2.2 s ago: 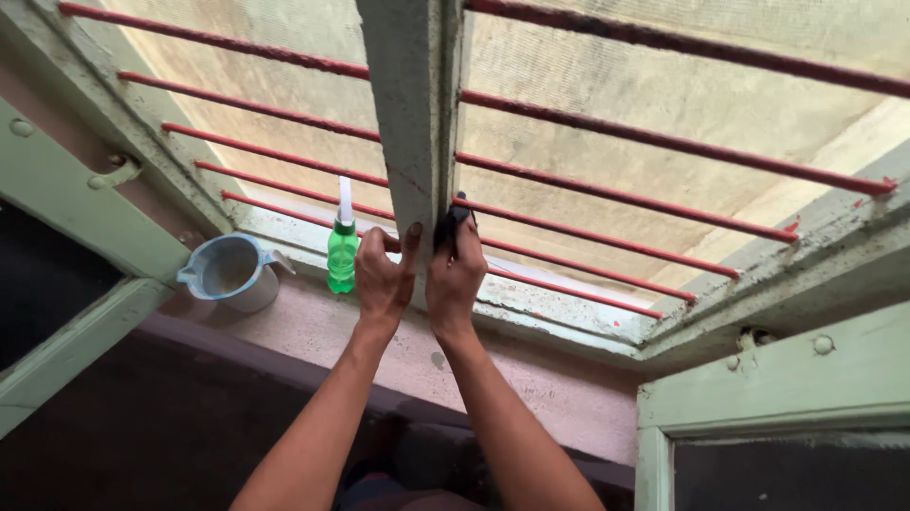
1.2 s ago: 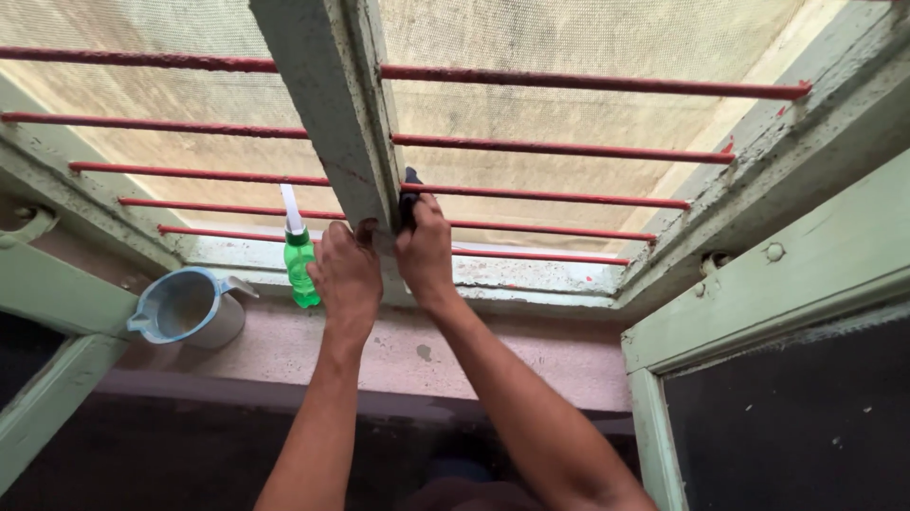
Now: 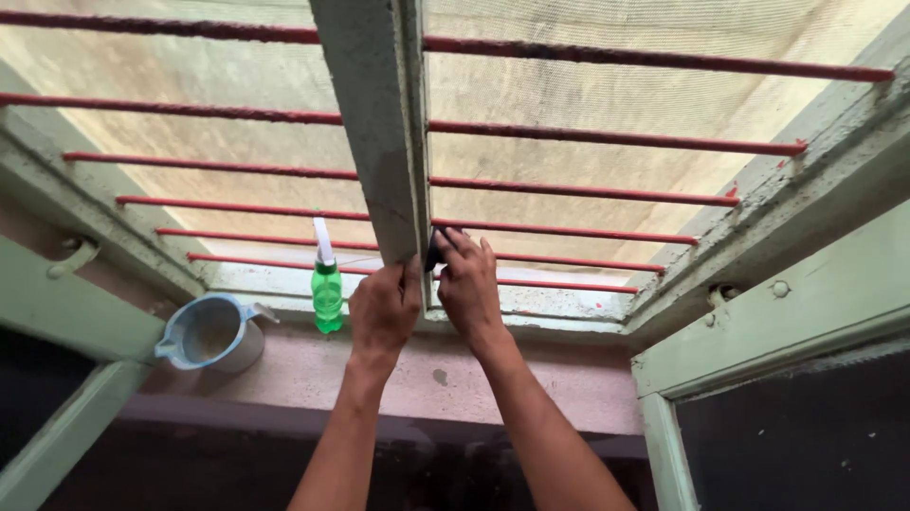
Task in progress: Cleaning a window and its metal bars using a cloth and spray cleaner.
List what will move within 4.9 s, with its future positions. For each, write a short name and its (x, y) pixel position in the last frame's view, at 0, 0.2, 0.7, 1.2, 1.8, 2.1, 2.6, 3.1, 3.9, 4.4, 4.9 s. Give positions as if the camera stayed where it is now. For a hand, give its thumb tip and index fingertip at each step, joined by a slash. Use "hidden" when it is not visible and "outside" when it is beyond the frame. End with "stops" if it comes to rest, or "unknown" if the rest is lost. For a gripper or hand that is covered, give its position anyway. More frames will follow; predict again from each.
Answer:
dark cleaning cloth: (437, 246) (433, 244) (490, 251) (448, 258) (524, 267) (601, 276) (605, 267) (604, 286) (641, 275) (691, 231) (661, 276)
left hand: (415, 259)/(408, 282) (414, 260)/(416, 275) (442, 259)/(436, 287) (429, 272)/(430, 293) (476, 269)/(471, 297) (510, 267)/(495, 289) (562, 287)/(561, 248) (592, 302)/(601, 268) (579, 281)/(586, 259) (563, 278)/(571, 253) (552, 285)/(570, 253)
right hand: (449, 264)/(438, 234) (437, 261)/(435, 242) (521, 263)/(509, 249) (450, 264)/(460, 239) (541, 264)/(531, 252) (621, 269)/(611, 259) (617, 275)/(608, 257) (609, 290)/(622, 271) (647, 292)/(643, 265) (668, 260)/(684, 229) (638, 305)/(653, 279)

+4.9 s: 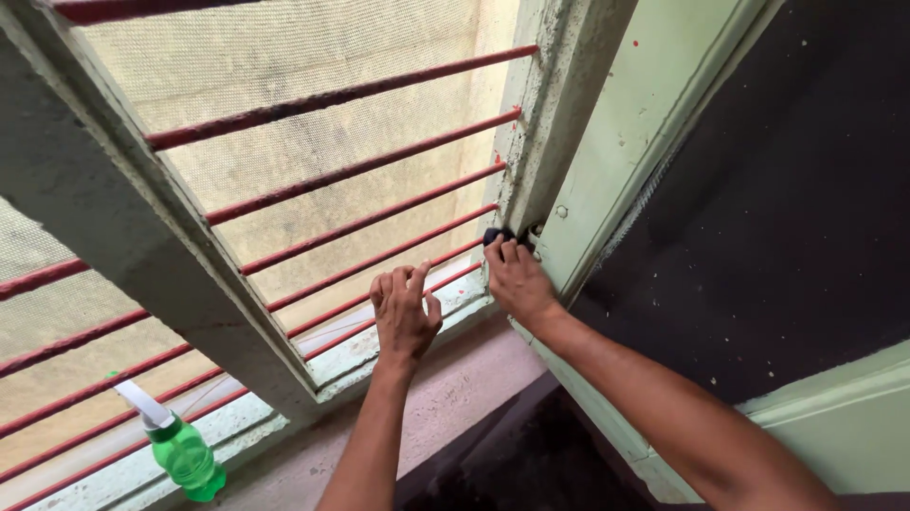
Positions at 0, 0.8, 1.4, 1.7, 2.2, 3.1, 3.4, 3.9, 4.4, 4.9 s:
dark cleaning cloth: (502, 238) (494, 217) (491, 226) (490, 230) (477, 226) (472, 244) (459, 249) (532, 168) (526, 180) (491, 198)
left hand: (429, 296)/(427, 262) (424, 305)/(426, 259) (426, 310)/(429, 260) (425, 310)/(429, 262) (424, 314)/(430, 264) (430, 322)/(426, 250) (427, 298)/(437, 251) (422, 274)/(432, 233) (424, 276)/(432, 234) (425, 286)/(433, 234)
right hand: (501, 270)/(498, 244) (492, 254)/(481, 218) (475, 264)/(469, 257) (463, 251)/(460, 250) (465, 242)/(466, 234) (469, 258)/(461, 249) (469, 268)/(456, 257) (518, 200)/(519, 171) (514, 223)/(519, 191) (490, 235)/(489, 204)

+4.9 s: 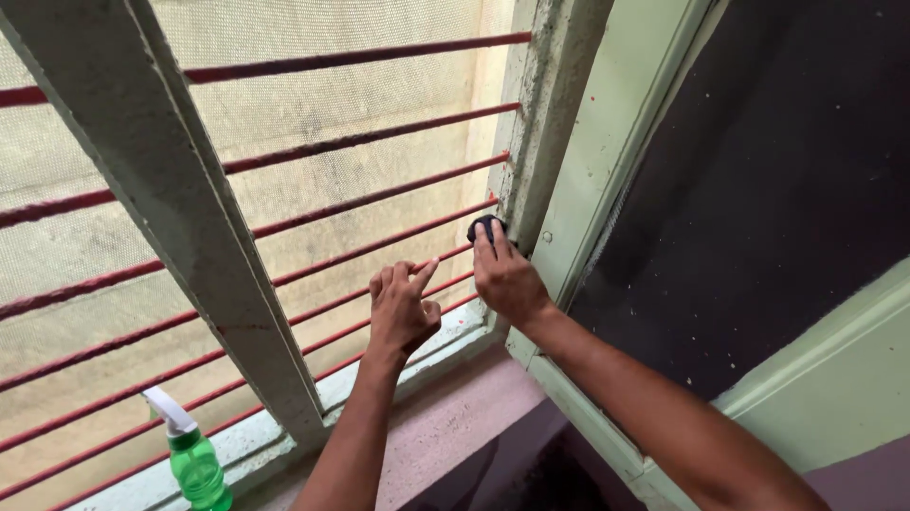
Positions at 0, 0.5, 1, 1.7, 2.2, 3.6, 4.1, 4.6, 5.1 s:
dark cleaning cloth: (486, 229) (505, 216) (495, 218) (477, 246) (493, 232) (489, 249) (456, 268) (394, 294) (345, 325)
left hand: (427, 307)/(435, 260) (425, 307)/(433, 260) (429, 308)/(438, 258) (432, 312)/(437, 256) (432, 314)/(427, 258) (438, 314)/(431, 260) (390, 351)/(379, 303) (342, 377)/(332, 339) (310, 390)/(287, 367)
right hand: (486, 261)/(485, 234) (498, 255)/(488, 218) (488, 258)/(477, 248) (455, 263)/(437, 248) (476, 264)/(468, 234) (468, 276)/(458, 251) (435, 299)/(423, 271) (371, 336)/(357, 292) (351, 345)/(329, 304)

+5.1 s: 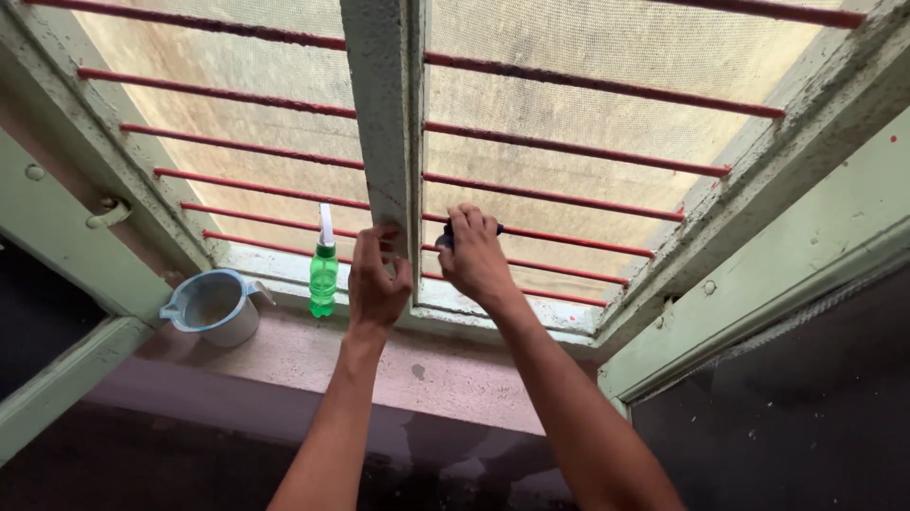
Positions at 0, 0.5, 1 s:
dark cleaning cloth: (455, 233) (499, 231) (432, 219)
left hand: (397, 257)/(392, 230) (409, 230)/(374, 222) (402, 225)/(370, 220)
right hand: (450, 250)/(454, 208) (505, 245)/(496, 211) (444, 230)/(434, 201)

